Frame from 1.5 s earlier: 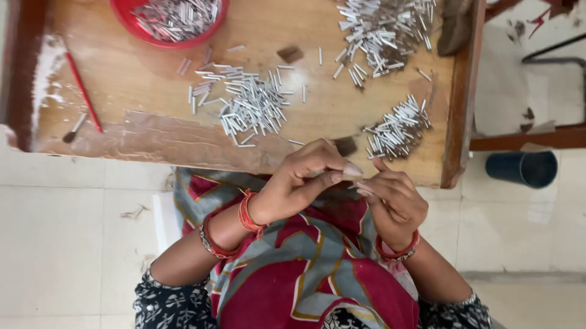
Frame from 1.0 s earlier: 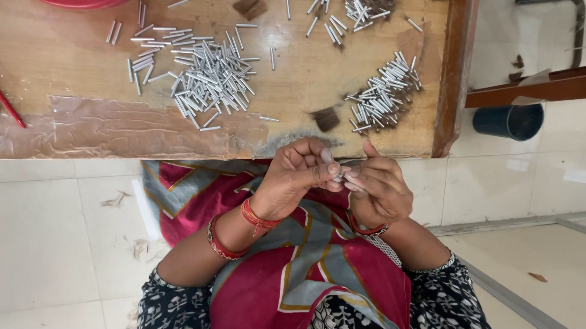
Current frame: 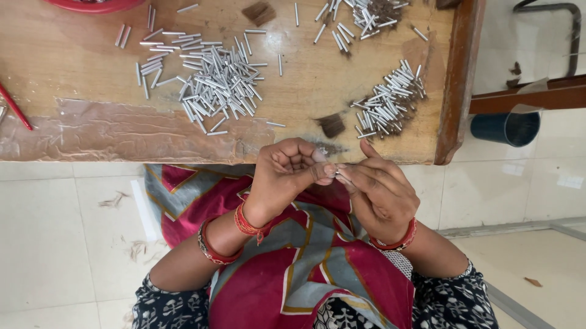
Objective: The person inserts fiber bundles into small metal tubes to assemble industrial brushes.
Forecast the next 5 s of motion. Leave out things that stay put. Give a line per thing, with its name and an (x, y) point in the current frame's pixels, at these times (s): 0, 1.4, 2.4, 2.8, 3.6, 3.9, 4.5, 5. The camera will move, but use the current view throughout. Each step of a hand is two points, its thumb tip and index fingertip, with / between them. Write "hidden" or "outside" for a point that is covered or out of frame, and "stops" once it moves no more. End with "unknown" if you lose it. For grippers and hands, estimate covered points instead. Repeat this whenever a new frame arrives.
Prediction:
small pile of fiber-filled metal tubes: (389, 101) (389, 101) (389, 101) (389, 101) (389, 101) (389, 101) (389, 101) (391, 86)
left hand: (325, 166)/(321, 159) (319, 168)/(318, 164) (321, 142)/(315, 134) (328, 155)/(318, 146) (333, 157)/(321, 148) (328, 151)/(318, 145) (322, 148)/(310, 142) (315, 138)/(307, 132)
right hand: (346, 175)/(341, 165) (358, 186)/(354, 171) outside outside outside outside (391, 110)/(433, 51) (363, 106)/(427, 57)

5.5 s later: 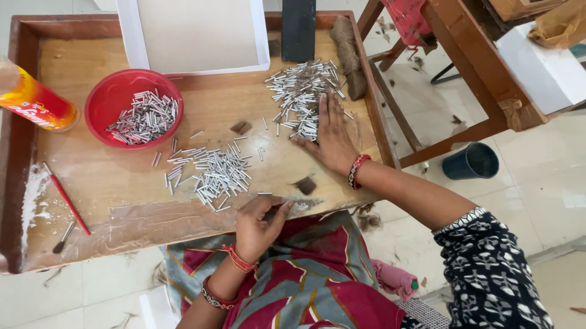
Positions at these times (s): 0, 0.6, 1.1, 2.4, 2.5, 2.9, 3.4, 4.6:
flat tuft of brown fibers: (306, 186) (306, 186) (306, 186) (298, 200) (299, 201) (303, 202) (286, 190) (290, 187)
left hand: (290, 205)/(281, 203) (286, 207)/(280, 206) (275, 204)/(278, 179) (298, 204)/(299, 189) (299, 205)/(299, 190) (301, 206)/(300, 192) (294, 195)/(287, 184) (301, 232)/(303, 233)
right hand: (292, 142)/(326, 95) (310, 200)/(299, 160) (308, 208)/(301, 175) (318, 220)/(309, 213) (317, 218)/(309, 212) (314, 216)/(309, 212) (312, 219)/(305, 210) (313, 234)/(303, 223)

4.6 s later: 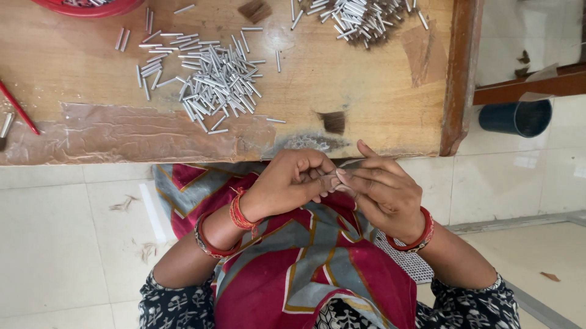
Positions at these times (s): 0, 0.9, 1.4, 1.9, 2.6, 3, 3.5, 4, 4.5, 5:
flat tuft of brown fibers: (333, 122) (333, 122) (333, 122) (333, 122) (333, 122) (337, 128) (340, 135) (341, 138) (332, 122) (333, 120)
small silver metal tube: (276, 121) (346, 177) (349, 178) (344, 169) (349, 173) (366, 135) (375, 115) stops
left hand: (335, 181)/(335, 181) (337, 172)/(340, 161) (335, 173)/(336, 166) (331, 164)/(329, 155) (336, 172)/(333, 166) (338, 137)/(336, 127) (335, 135)/(338, 127) (337, 140)/(339, 125) (339, 129)/(337, 114) (322, 158)/(315, 148)
right hand: (348, 186)/(341, 173) (360, 182)/(359, 177) (354, 182)/(355, 175) (361, 177)/(352, 162) (354, 183)/(351, 167) (370, 148)/(370, 137) (369, 158)/(345, 146) (350, 156)/(347, 151) (352, 164)/(345, 153) (342, 168)/(342, 160)

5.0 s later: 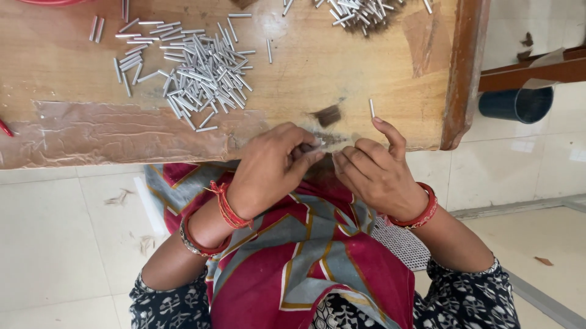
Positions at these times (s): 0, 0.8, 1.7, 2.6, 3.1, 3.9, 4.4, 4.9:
flat tuft of brown fibers: (327, 115) (327, 115) (327, 115) (327, 115) (327, 115) (327, 115) (330, 128) (334, 129)
small silver metal tube: (269, 50) (269, 50) (339, 163) (340, 167) (345, 167) (348, 146) (357, 110) (357, 110)
left hand: (318, 154)/(309, 144) (335, 173)/(337, 174) (336, 156)/(339, 143) (330, 160)/(329, 151) (332, 164)/(329, 155) (333, 145)/(333, 136) (331, 129)/(336, 122) (331, 128)/(335, 114)
right hand: (339, 163)/(338, 156) (354, 178)/(346, 167) (358, 170)/(356, 165) (348, 168)/(347, 160) (351, 175)/(346, 150) (361, 153)/(356, 140) (365, 151)/(340, 140) (347, 147)/(342, 145)

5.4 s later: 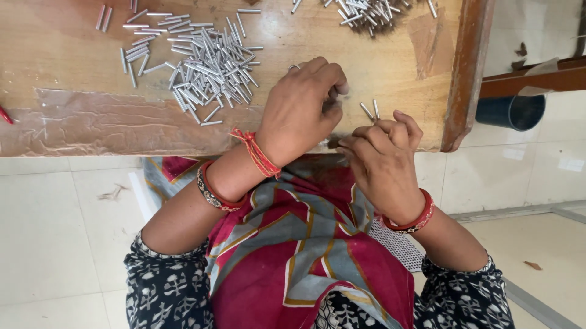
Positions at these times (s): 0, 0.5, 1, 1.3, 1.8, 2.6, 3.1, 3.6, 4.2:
small silver metal tube: hidden hidden hidden hidden hidden (338, 158) (349, 169) (342, 155) (345, 157)
left hand: (334, 107)/(337, 90) (306, 133)/(296, 123) (330, 164)/(324, 158) (336, 171)/(335, 171) (288, 99)/(288, 93) (331, 154)/(334, 142) (336, 158)/(336, 153) (330, 148)/(326, 140) (334, 157)/(329, 146)
right hand: (349, 154)/(343, 143) (343, 157)/(338, 147) (344, 167)/(341, 160) (345, 179)/(341, 161) (363, 171)/(358, 162) (356, 165)/(357, 157) (354, 169)/(357, 163) (353, 161)/(351, 148) (347, 174)/(355, 144)

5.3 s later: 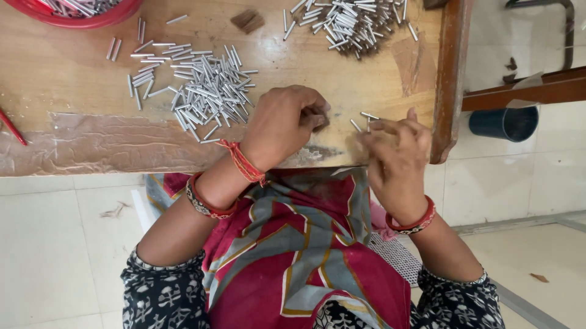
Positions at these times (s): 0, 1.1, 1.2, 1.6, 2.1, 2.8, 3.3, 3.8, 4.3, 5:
flat tuft of brown fibers: (320, 121) (330, 132) (327, 130) (323, 127) stops
small silver metal tube: (210, 141) (210, 141) (210, 141) (210, 141) (210, 141) (210, 141) (274, 164) (336, 188) (337, 188) (334, 177)
left hand: (318, 116)/(321, 106) (327, 137)/(330, 121) (326, 133)/(329, 117) (305, 138)/(296, 128) (317, 177)/(317, 171) (317, 181)/(314, 177) (238, 150)/(236, 136) (326, 179)/(327, 172) (327, 178)/(327, 176) (324, 175)/(319, 166)
right hand: (372, 148)/(358, 135) (341, 167)/(335, 160) (341, 168)/(335, 161) (336, 167)/(330, 157) (338, 180)/(335, 176) (351, 185)/(340, 178) (348, 182)/(341, 173) (350, 187)/(348, 181) (342, 187)/(345, 179) (337, 187)/(340, 160)

